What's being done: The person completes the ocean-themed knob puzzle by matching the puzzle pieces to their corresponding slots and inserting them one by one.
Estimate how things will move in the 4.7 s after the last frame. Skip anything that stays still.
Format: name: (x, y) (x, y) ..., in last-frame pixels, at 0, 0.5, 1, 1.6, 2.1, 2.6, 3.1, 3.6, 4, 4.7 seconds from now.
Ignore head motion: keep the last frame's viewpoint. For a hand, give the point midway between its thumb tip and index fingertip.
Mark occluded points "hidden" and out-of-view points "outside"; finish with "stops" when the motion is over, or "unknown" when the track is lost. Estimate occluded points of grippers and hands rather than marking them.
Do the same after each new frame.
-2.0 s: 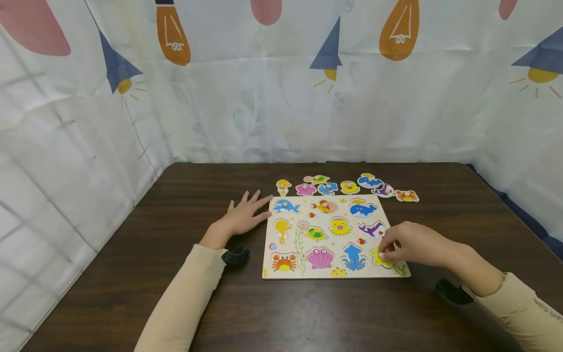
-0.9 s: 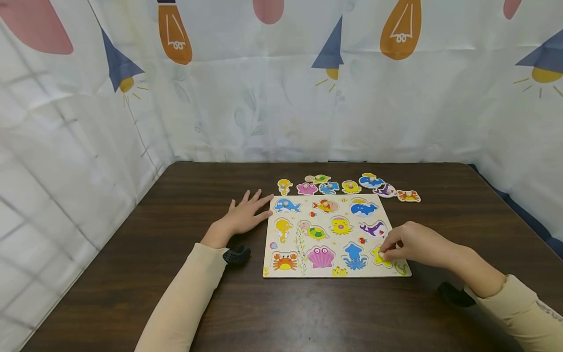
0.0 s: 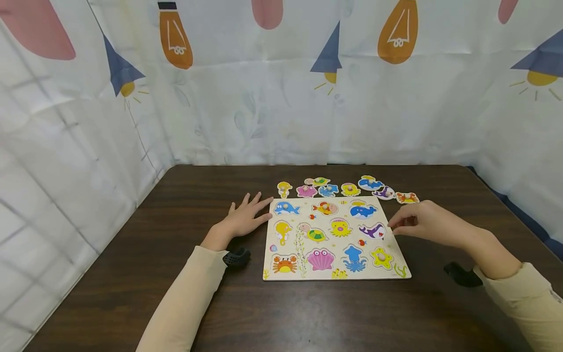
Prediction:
orange crab puzzle piece: (407, 198) (407, 198) (407, 198) (408, 198) (408, 199) (410, 197) (400, 198) (381, 203) (364, 207) (331, 223)
right hand: (387, 235) (401, 204) (402, 195) (403, 197) (403, 199) (404, 197) (394, 199) (375, 205) (358, 211) (323, 228)

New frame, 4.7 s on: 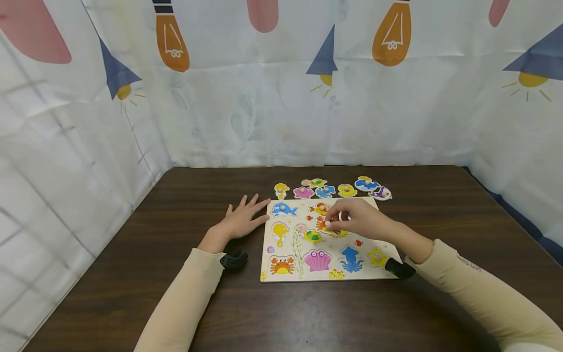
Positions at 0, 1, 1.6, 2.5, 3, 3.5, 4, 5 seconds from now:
orange crab puzzle piece: (327, 224) (292, 255) (281, 261) stops
right hand: (320, 229) (284, 260) (272, 266) (270, 270) (271, 270) (274, 263) (293, 236) (361, 181)

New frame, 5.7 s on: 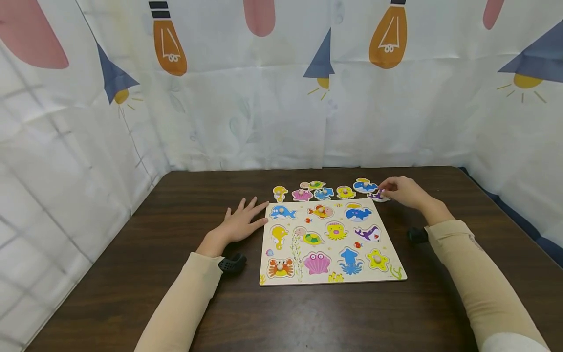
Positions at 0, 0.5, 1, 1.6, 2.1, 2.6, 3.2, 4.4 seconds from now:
purple dolphin puzzle piece: (379, 196) (378, 195) (379, 196) (381, 196) (383, 194) (380, 196) (374, 205) (368, 232)
right hand: (375, 192) (376, 196) (376, 197) (378, 197) (380, 197) (377, 199) (372, 211) (365, 237)

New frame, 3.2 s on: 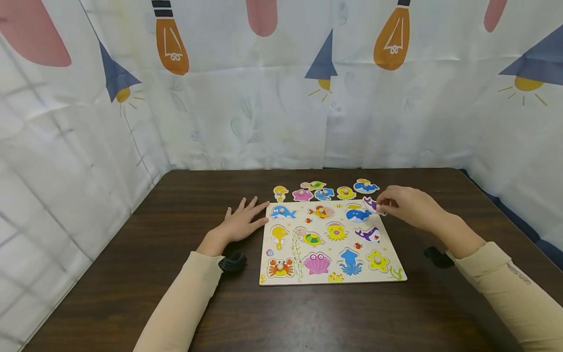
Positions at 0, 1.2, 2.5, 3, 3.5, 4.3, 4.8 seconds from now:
purple dolphin puzzle piece: (375, 206) (368, 233) stops
right hand: (373, 212) (365, 238) (364, 240) (364, 240) (364, 239) (365, 184) (360, 177)

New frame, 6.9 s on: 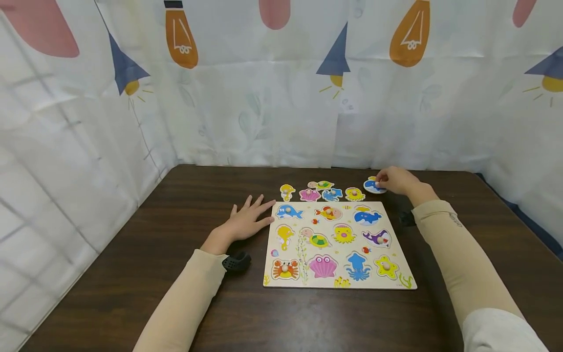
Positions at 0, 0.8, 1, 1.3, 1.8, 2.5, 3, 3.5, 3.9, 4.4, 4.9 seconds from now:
blue whale puzzle piece: (375, 185) (378, 190) (376, 193) (374, 197) (369, 206) (366, 214) stops
right hand: (371, 184) (374, 189) (372, 192) (371, 197) (365, 205) (361, 215) (361, 218) (360, 216) (360, 217) (360, 217) (362, 212)

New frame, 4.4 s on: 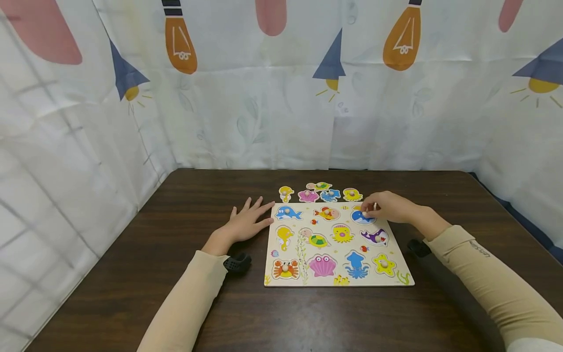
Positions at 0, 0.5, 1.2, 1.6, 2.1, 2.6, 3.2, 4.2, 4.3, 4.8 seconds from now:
right hand: (357, 217) (359, 211) (350, 198) (345, 193) (345, 192) (345, 193) (343, 194) (352, 190) (352, 190) (354, 199)

